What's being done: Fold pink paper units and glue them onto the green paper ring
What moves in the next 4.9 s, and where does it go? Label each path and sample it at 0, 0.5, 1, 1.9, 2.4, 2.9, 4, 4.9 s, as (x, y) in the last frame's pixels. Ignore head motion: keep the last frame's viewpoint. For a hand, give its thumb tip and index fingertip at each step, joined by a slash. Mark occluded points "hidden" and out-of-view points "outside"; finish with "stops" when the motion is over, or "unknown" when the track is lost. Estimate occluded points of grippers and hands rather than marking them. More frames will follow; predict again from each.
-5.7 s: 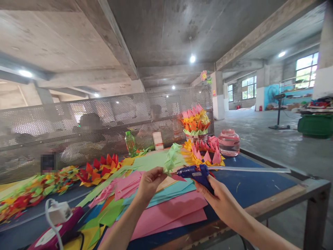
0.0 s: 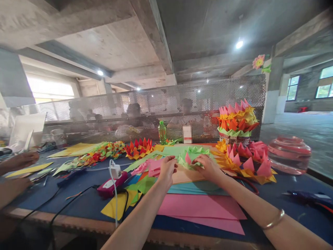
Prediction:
folded pink paper petal: (187, 158) (189, 160) (181, 156) stops
small pink paper sheet: hidden hidden hidden hidden (165, 164) (174, 159) (199, 179) (199, 180)
left hand: (176, 154)/(175, 154) (188, 162)/(187, 161) unknown
right hand: (193, 164)/(192, 158) (201, 166)/(200, 162) (195, 168)/(193, 163) (194, 168)/(194, 164) (194, 167)/(194, 163) (194, 163)/(193, 158) (205, 173)/(200, 170) (207, 170)/(209, 175)

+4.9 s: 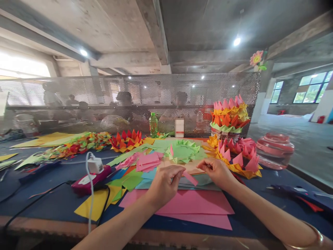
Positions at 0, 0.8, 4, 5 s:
left hand: (181, 171)/(187, 172) (179, 168)/(185, 170) (181, 176)/(186, 176) (171, 176)/(179, 178)
right hand: (198, 165)/(200, 170) (192, 180)/(188, 166) (187, 128)/(188, 127) (199, 183)/(190, 181)

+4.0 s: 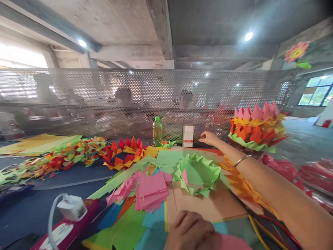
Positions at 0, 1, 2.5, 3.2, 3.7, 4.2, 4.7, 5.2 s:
small pink paper sheet: (229, 243) (215, 246) outside outside outside outside outside outside
left hand: (207, 232)/(215, 234) (195, 244)/(208, 245) outside outside outside outside outside outside
right hand: (199, 138)/(199, 136) outside/(224, 249) outside outside (224, 249)/outside (225, 248)/outside outside outside

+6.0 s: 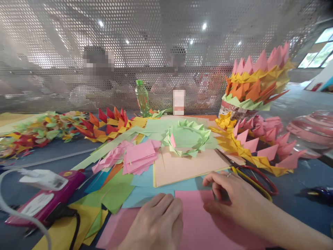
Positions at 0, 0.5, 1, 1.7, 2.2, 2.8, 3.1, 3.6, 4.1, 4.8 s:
small pink paper sheet: (193, 201) (194, 202) (191, 198) (197, 202) (190, 201) (194, 206) (193, 206) (193, 205) (191, 209) (191, 204)
left hand: (180, 214)/(182, 224) (172, 215)/(175, 229) (171, 188)/(180, 195) (211, 200)/(201, 188) (190, 211)/(196, 184) (182, 221)/(187, 202) (198, 231)/(187, 175) (196, 225)/(189, 193) (196, 228)/(190, 213) (200, 229)/(189, 218)
right hand: (208, 201)/(207, 191) (219, 201)/(208, 193) (211, 190)/(216, 198) (213, 180)/(214, 187) (209, 208)/(190, 205) (208, 217)/(205, 228) (202, 234)/(199, 238) (198, 215)/(204, 220) (196, 213)/(202, 217) (194, 216)/(203, 218)

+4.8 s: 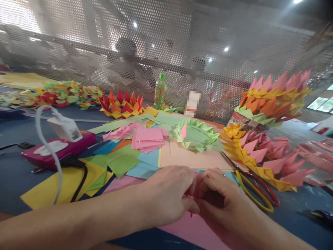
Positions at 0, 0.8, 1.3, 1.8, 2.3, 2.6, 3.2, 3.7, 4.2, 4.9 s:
small pink paper sheet: (193, 189) (192, 196) (192, 200) (193, 199) (190, 197) (189, 199) (197, 190) (199, 187) stops
left hand: (199, 213)/(190, 200) (200, 217)/(190, 197) (199, 225)/(190, 199) (197, 225)/(189, 198) (168, 201)/(193, 198) (171, 194)/(201, 205) (188, 202)/(191, 207) (191, 199)/(189, 205) (187, 197)/(190, 201) (187, 199)/(193, 200)
right hand: (193, 201)/(202, 205) (199, 199)/(202, 200) (206, 201)/(201, 197) (206, 205)/(199, 195) (214, 204)/(204, 203) (213, 205)/(205, 203) (211, 217)/(198, 227) (216, 223)/(197, 232) (213, 228)/(204, 242) (212, 222)/(195, 226)

